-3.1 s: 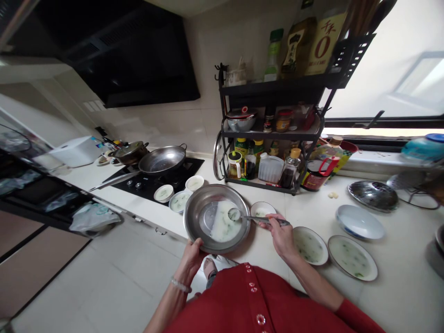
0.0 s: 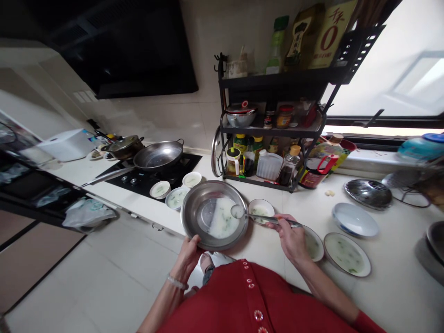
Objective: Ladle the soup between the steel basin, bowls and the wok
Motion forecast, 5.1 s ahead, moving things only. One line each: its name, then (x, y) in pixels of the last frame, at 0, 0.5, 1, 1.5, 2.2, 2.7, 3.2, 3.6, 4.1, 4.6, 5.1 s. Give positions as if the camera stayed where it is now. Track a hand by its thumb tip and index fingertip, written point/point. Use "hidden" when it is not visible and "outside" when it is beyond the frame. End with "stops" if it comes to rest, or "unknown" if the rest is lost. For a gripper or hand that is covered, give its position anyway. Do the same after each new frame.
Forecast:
small steel ladle: (261, 217) (287, 218) (282, 224) (248, 219) (253, 217) (272, 213) (284, 222) (281, 219) (248, 223) (253, 219) (252, 218)
right hand: (279, 216)/(278, 217) (303, 222)/(300, 221) (296, 241)/(288, 234) (258, 225)/(254, 223) (269, 216)/(268, 216) (290, 213)/(290, 214) (296, 239)/(288, 233) (297, 230)/(291, 224) (260, 224)/(257, 224) (268, 217)/(267, 218) (268, 217)/(266, 217)

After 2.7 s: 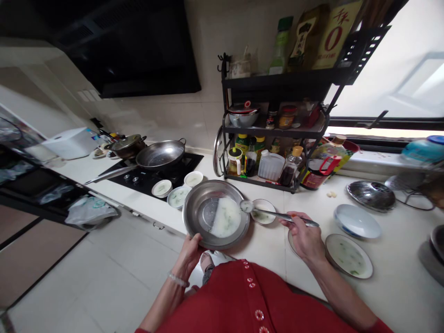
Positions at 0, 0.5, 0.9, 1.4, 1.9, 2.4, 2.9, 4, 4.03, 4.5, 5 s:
small steel ladle: (273, 214) (285, 223) (283, 219) (249, 223) (254, 219) (254, 218) (254, 218) (271, 216) (274, 215) (281, 223) (224, 232)
right hand: (291, 213)/(291, 215) (298, 239)/(290, 233) (298, 230)/(293, 224) (261, 224)/(258, 224) (270, 218)/(268, 218) (269, 217)/(268, 217) (269, 218)/(267, 218) (289, 216)/(288, 217) (292, 216)/(291, 217) (294, 243)/(284, 237) (243, 260)/(231, 253)

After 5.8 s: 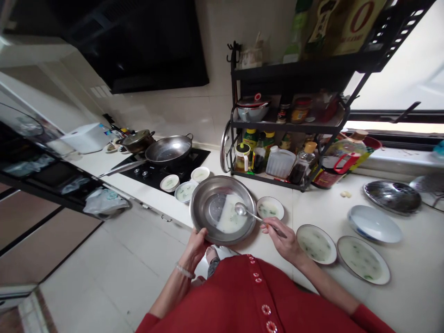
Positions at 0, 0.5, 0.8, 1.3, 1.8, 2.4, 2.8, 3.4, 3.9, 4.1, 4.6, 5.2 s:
small steel ladle: (257, 218) (263, 216) (265, 215) (266, 214) (267, 214) (298, 213) (291, 219) (288, 220) (277, 216) (262, 216) (263, 214) (264, 210)
right hand: (269, 229)/(262, 225) (278, 214)/(277, 215) (280, 213)/(279, 213) (282, 214)/(280, 213) (283, 213)/(281, 213) (316, 214)/(315, 213) (305, 236)/(294, 229) (304, 240)/(293, 233) (296, 217)/(294, 216) (273, 222)/(270, 220) (279, 212)/(277, 213) (280, 209)/(278, 209)

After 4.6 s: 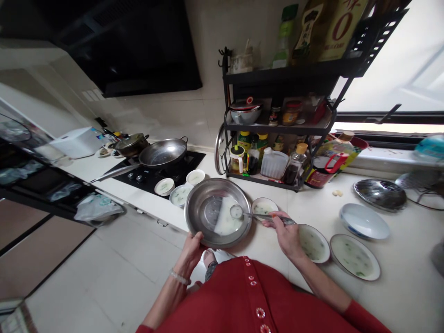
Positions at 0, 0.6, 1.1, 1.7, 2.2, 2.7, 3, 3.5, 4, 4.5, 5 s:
small steel ladle: (257, 216) (258, 211) (259, 212) (288, 212) (289, 217) (264, 219) (251, 220) (256, 217) stops
right hand: (273, 213)/(271, 213) (274, 209)/(272, 210) (275, 211)/(273, 211) (308, 213)/(305, 213) (305, 242)/(297, 234) unknown

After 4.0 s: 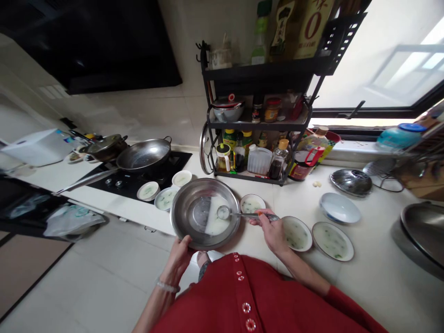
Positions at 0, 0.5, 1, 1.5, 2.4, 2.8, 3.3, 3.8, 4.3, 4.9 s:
small steel ladle: (246, 216) (246, 212) (246, 214) (245, 213) (266, 206) (274, 213) (274, 213) (236, 222) (243, 216) (246, 215)
right hand: (259, 211)/(257, 212) (261, 209)/(259, 209) (259, 210)/(258, 211) (260, 210)/(257, 210) (284, 204)/(282, 205) (286, 225)/(281, 219) (292, 219)/(289, 217) (249, 225)/(245, 224) (260, 212)/(259, 212) (263, 211)/(262, 211)

